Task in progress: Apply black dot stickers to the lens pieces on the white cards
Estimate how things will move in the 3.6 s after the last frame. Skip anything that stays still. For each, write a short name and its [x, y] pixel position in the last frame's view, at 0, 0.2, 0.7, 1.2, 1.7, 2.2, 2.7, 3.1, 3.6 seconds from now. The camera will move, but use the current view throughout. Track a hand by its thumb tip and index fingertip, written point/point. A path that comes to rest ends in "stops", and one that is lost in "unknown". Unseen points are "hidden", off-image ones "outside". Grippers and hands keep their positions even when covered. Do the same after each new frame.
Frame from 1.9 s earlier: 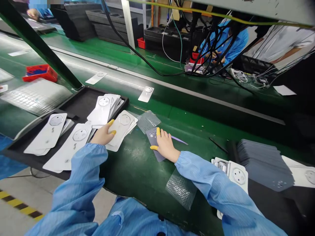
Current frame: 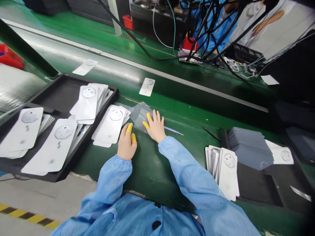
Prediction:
lavender tweezers: [173, 130] [173, 130] hidden hidden hidden hidden [171, 129] [190, 122] [163, 122]
empty clear sticker backing sheet: [143, 119] [143, 121] [144, 125] [154, 129] [154, 129] [162, 135] [158, 126] [163, 123] [161, 123]
empty clear sticker backing sheet: [141, 112] [140, 113] [147, 115] [153, 114] [155, 121] [158, 124] [159, 122] [164, 121] [162, 120]
empty clear sticker backing sheet: [126, 109] [128, 109] [131, 111] [135, 113] [145, 115] [156, 118] [158, 118] [163, 116] [163, 117]
left hand: [132, 137]/[134, 126] [132, 128]/[129, 118] [125, 122]/[118, 115] [125, 122]/[120, 114] [126, 122]/[121, 113] [156, 134]/[153, 121] [151, 132]/[154, 127] [155, 131]/[160, 122] [153, 142]/[153, 120]
right hand: [145, 123]/[148, 115] [142, 116]/[144, 109] [132, 115]/[129, 110] [145, 117]/[142, 117] [162, 121]/[155, 120] [166, 130]/[164, 127] [176, 133]/[175, 128] [196, 127]/[194, 126] [170, 127]/[171, 127]

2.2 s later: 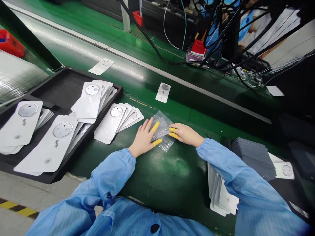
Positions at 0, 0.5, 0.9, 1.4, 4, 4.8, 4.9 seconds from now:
lavender tweezers: hidden [174, 134] [195, 129] [166, 127] [174, 132] stops
empty clear sticker backing sheet: [165, 140] [161, 129] [166, 127] [165, 127] hidden hidden hidden
empty clear sticker backing sheet: [161, 127] [162, 125] [168, 124] [165, 124] hidden hidden hidden
empty clear sticker backing sheet: [160, 123] [162, 121] [167, 120] stops
left hand: [159, 139]/[157, 124] [153, 135]/[156, 130] [158, 135]/[164, 125] [155, 146]/[156, 123] unknown
right hand: [170, 135]/[167, 131] [179, 138]/[178, 133] [200, 134]/[197, 133] [174, 131]/[174, 132] [134, 119]/[134, 97] [184, 164]/[183, 155] [186, 164]/[186, 154]

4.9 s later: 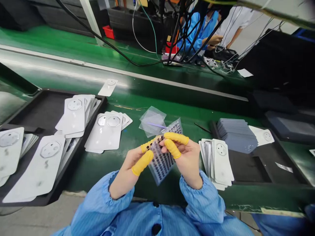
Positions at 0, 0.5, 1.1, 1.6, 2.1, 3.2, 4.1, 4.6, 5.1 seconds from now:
black dot sticker sheet: [163, 154] [162, 133] [121, 125] [142, 163] stops
black dot sticker sheet: hidden hidden [178, 136] [183, 135] [159, 131] [154, 134] [157, 127] [169, 132] [176, 135]
clear protective film: hidden hidden hidden hidden hidden hidden [152, 126] [130, 136] [121, 131]
left hand: [155, 153]/[164, 144] [157, 144]/[162, 134] [111, 133]/[108, 133] [127, 155]/[123, 145] [149, 158]/[154, 143] [144, 142]/[152, 135] [154, 148]/[154, 141] [117, 131]/[115, 129] [116, 138]/[115, 129]
right hand: [164, 143]/[164, 136] [157, 146]/[160, 136] [200, 132]/[199, 129] [200, 132]/[198, 129] [148, 162]/[142, 147] [164, 142]/[162, 140] [154, 158]/[155, 150] unknown

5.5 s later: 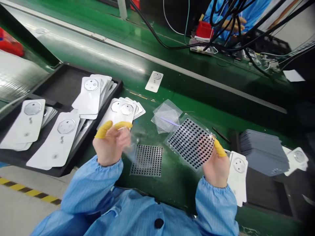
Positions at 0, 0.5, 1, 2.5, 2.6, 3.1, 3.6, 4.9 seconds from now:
lavender tweezers: [170, 121] [170, 121] [179, 123] [196, 124] stops
black dot sticker sheet: [191, 142] [197, 149] [185, 150] [188, 160] [185, 159] [178, 144] [189, 145] [174, 136]
clear protective film: [129, 143] [159, 118] [160, 120] [165, 120] stops
left hand: [118, 124]/[129, 127] [158, 114]/[155, 104] [157, 115]/[157, 111] [184, 156]/[186, 142] [185, 152]/[186, 138] [166, 132]/[163, 127] [183, 164]/[187, 161] [178, 166]/[187, 167]
right hand: [215, 140]/[212, 137] [211, 133]/[205, 129] [191, 131]/[192, 134] [192, 147]/[193, 138] [191, 147]/[192, 139] [202, 147]/[206, 140] [206, 180]/[205, 164] [186, 174]/[191, 164]

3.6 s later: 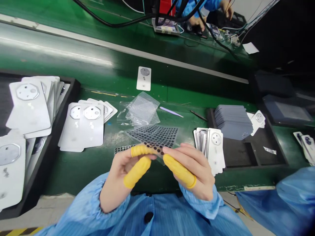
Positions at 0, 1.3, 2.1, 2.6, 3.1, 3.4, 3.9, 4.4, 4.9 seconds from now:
black dot sticker sheet: [155, 138] [140, 132] [144, 135] [148, 144] [167, 142] [177, 137] [178, 133] [174, 135] [173, 133]
left hand: [150, 160]/[155, 156] [150, 163]/[156, 163] [109, 167]/[127, 150] [108, 164]/[110, 151] [128, 153]/[124, 131] [163, 171]/[175, 156] [160, 178]/[166, 154] [162, 174]/[172, 162] [163, 172]/[171, 161]
right hand: [177, 168]/[169, 156] [156, 169]/[157, 158] [176, 134]/[167, 131] [185, 146]/[180, 146] [176, 147]/[175, 147] [171, 157]/[174, 151] [173, 157]/[173, 155] [173, 150]/[173, 151] [168, 152]/[170, 152]

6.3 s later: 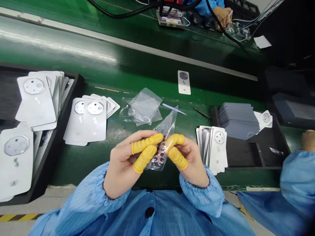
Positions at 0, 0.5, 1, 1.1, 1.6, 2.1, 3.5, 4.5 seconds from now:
black dot sticker sheet: [163, 138] [167, 138] [169, 137] [170, 137] [164, 138] [166, 139] [157, 187] [148, 159]
left hand: [157, 149]/[165, 141] [160, 163]/[173, 158] [157, 160]/[169, 141] [158, 160]/[166, 142] [153, 155]/[163, 141] [155, 158]/[168, 146] [156, 168]/[151, 177] [161, 170]/[159, 165]
right hand: [166, 154]/[165, 152] [170, 156]/[171, 149] [167, 152]/[173, 140] [168, 152]/[175, 140] [165, 156]/[178, 139] [168, 157]/[181, 151] [162, 172]/[175, 160] [162, 166]/[173, 164]

